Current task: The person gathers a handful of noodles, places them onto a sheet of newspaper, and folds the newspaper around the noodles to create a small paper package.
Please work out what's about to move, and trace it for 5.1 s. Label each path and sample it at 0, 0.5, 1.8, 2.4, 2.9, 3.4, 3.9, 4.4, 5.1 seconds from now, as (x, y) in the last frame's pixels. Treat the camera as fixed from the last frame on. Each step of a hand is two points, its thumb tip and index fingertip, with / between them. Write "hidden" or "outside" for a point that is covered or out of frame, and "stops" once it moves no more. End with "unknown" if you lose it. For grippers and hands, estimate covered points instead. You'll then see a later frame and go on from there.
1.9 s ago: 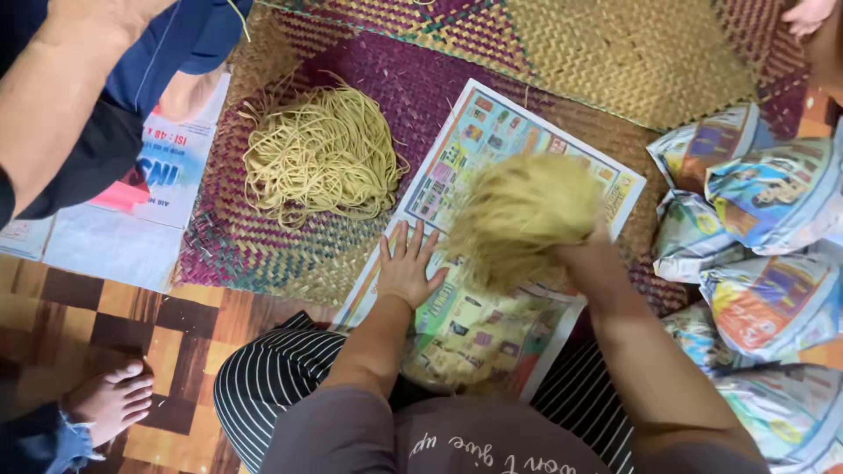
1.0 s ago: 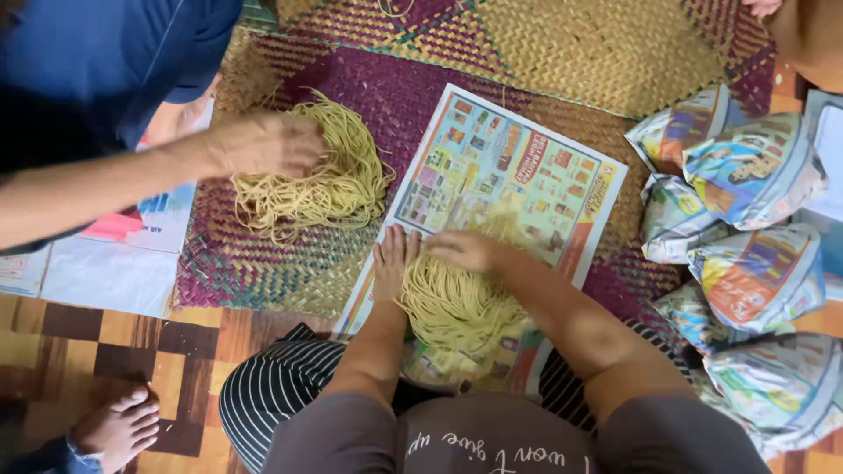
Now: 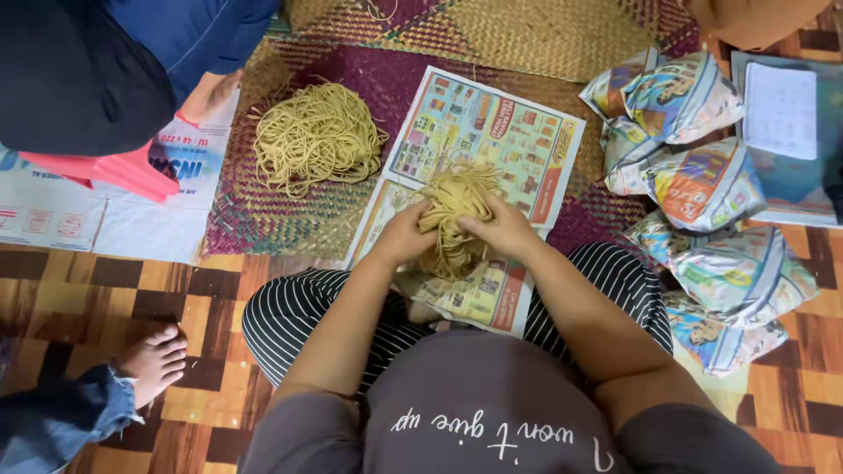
bunch of yellow noodles: (457, 217) (447, 219) (457, 219) (454, 208) (459, 217) (463, 211) (459, 202) (509, 171) (480, 199)
left hand: (446, 244)/(443, 224) (415, 235)/(411, 245) (371, 223)/(360, 226) (462, 246)/(448, 245) (336, 232)/(320, 223) (470, 230)/(464, 231) (468, 232)/(453, 230) (438, 270)/(411, 216) (466, 232)/(451, 217)
right hand: (449, 228)/(474, 227) (472, 234)/(474, 229) (588, 183)/(584, 180) (463, 235)/(462, 237) (587, 186)/(592, 182) (460, 241)/(456, 225) (440, 257)/(467, 223) (532, 143)/(555, 105) (492, 199)/(509, 169)

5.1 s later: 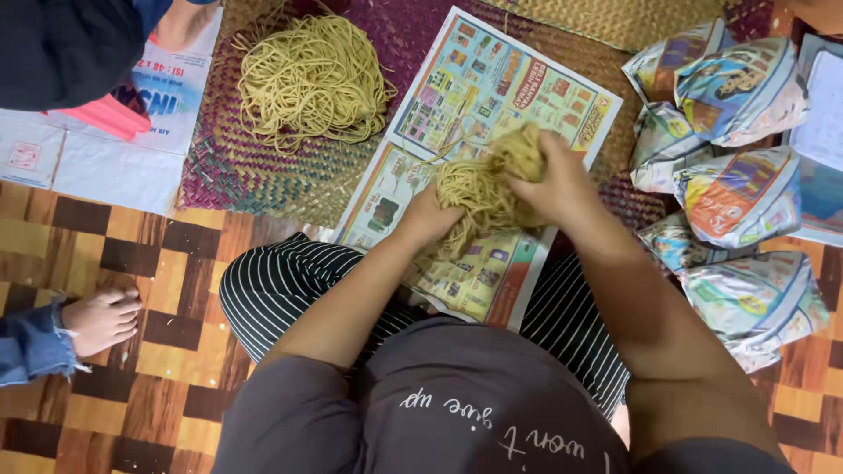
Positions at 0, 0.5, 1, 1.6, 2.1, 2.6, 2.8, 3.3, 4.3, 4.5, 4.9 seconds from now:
bunch of yellow noodles: (490, 187) (463, 177) (494, 193) (484, 177) (470, 197) (461, 200) (462, 197) (470, 198) (471, 201) (469, 204) (473, 199)
left hand: (470, 222)/(454, 199) (527, 211)/(497, 201) (461, 169)/(441, 159) (479, 231)/(472, 194) (464, 215)/(419, 193) (460, 236)/(434, 209) (460, 242)/(441, 201) (454, 255)/(444, 199) (448, 252)/(445, 194) stops
right hand: (505, 192)/(529, 159) (478, 195)/(521, 139) (527, 201)/(566, 183) (472, 217)/(504, 172) (514, 198)/(510, 182) (491, 171)/(493, 184) (498, 177)/(502, 179) (473, 156)/(474, 156) (492, 156)/(527, 163) (467, 148)/(473, 174) (536, 346)/(507, 317)

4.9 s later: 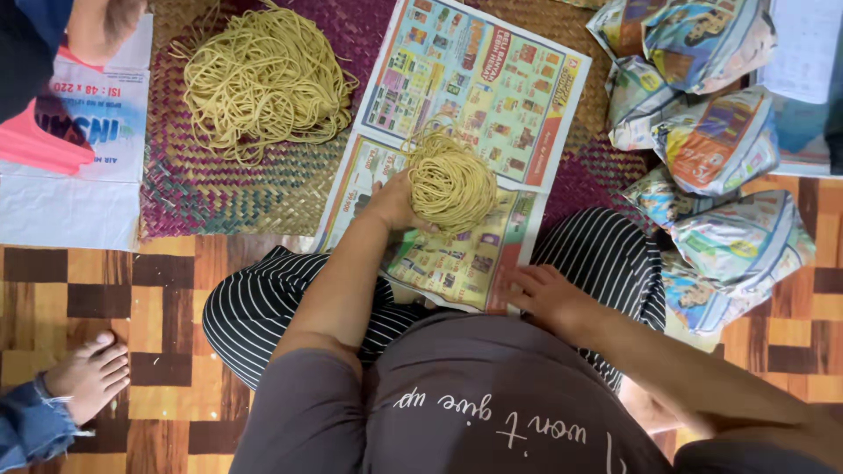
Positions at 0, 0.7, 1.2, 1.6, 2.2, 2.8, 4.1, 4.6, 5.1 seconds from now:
left hand: (440, 243)/(424, 177) (427, 236)/(427, 174) (421, 238)/(429, 181) (432, 243)/(426, 176) (420, 220)/(426, 185) (460, 196)/(444, 161) (471, 177)/(437, 141) (464, 173)/(429, 142) (463, 174)/(430, 141)
right hand: (536, 322)/(504, 298) (494, 278)/(508, 266) (488, 267)/(510, 256) (484, 246)/(479, 234) (436, 152)/(438, 150) (425, 145)/(426, 145) (550, 132)/(568, 121) (475, 156)/(515, 156) (483, 152)/(502, 144)

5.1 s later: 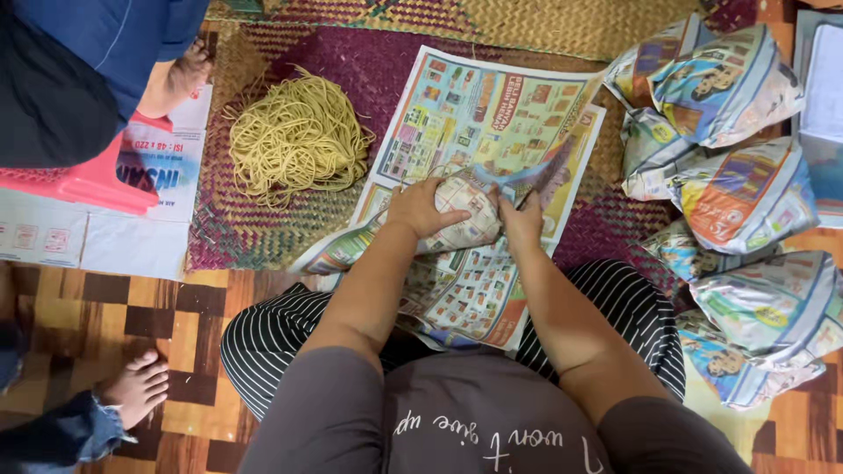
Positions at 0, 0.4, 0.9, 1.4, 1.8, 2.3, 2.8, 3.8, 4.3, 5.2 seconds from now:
colorful printed newspaper sheet: (464, 198) (446, 198) (423, 191) (448, 222) (416, 188) (423, 184) (437, 169) (439, 169) (444, 180) (448, 257)
left hand: (472, 220)/(445, 186) (470, 221)/(444, 186) (427, 256)/(412, 209) (519, 143)/(502, 87) (382, 210)/(368, 243) (373, 213)/(362, 196) (444, 231)/(436, 190) (481, 275)/(481, 236) (475, 280)/(483, 235) (440, 313)/(452, 261)
right hand: (496, 197)/(517, 189) (470, 197)/(464, 192) (460, 266)/(435, 225) (465, 256)/(439, 211) (438, 252)/(428, 193) (400, 261)/(403, 213) (432, 211)/(426, 187) (414, 196)/(418, 161) (413, 198)/(423, 197) (411, 230)/(413, 236)

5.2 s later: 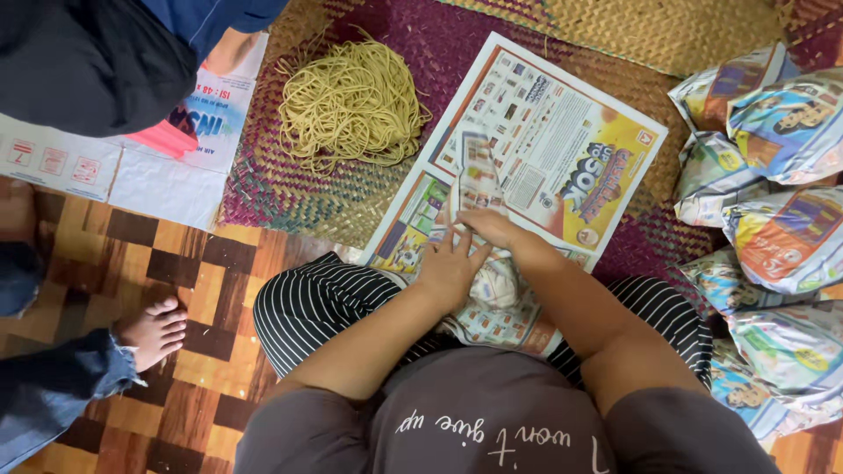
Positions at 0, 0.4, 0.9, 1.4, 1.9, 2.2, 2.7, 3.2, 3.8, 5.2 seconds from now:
colorful printed newspaper sheet: (485, 250) (484, 235) (483, 264) (474, 279) (475, 266) (479, 268) (473, 258) (466, 257) (482, 267) (532, 224)
left hand: (468, 305)/(488, 255) (473, 287)/(485, 221) (470, 302)/(468, 246) (478, 270)/(481, 244) (486, 241)/(483, 228) (475, 239)/(475, 228) (469, 233)/(471, 221) (390, 152)/(379, 135) (475, 230)/(464, 233) (480, 215)/(475, 221)
right hand: (454, 217)/(451, 223) (456, 204)/(477, 180) (494, 231)/(487, 236) (495, 279)/(484, 250) (505, 252)/(501, 231) (515, 254)/(501, 249) (481, 230)/(475, 213) (485, 238)/(489, 229) (477, 243)/(486, 224) (514, 235)/(544, 202)

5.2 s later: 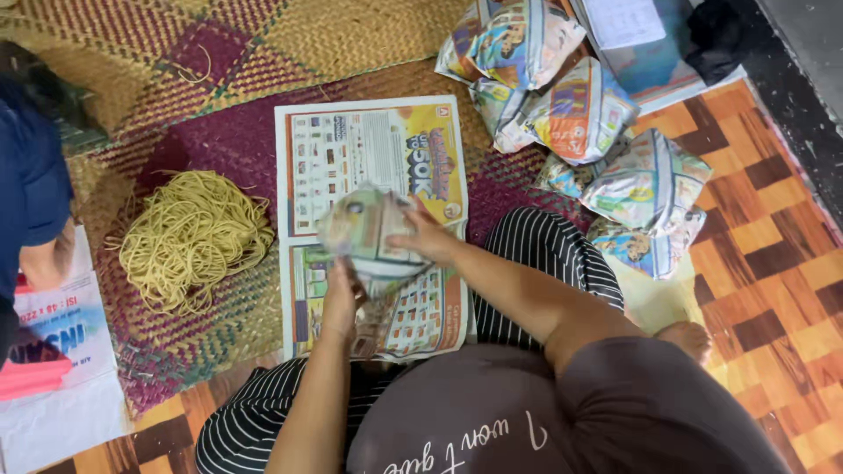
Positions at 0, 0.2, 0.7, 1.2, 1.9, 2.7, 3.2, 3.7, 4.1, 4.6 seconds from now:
bunch of yellow noodles: (192, 238) (192, 238) (192, 238) (192, 238) (192, 238) (355, 220) (389, 248) stops
colorful printed newspaper sheet: (373, 238) (449, 190) (574, 62) hidden hidden (574, 82) stops
left hand: (338, 256)/(351, 261) (369, 259)/(378, 240) (360, 313)/(346, 301) (353, 293)/(344, 296) (354, 289)/(345, 295) (366, 289)/(348, 283) (255, 299)/(217, 293) (345, 266)/(340, 272) (387, 301)/(370, 281) (422, 301)/(429, 266)
right hand: (377, 252)/(391, 211) (478, 186)/(464, 175) (615, 43)/(629, 77) unknown

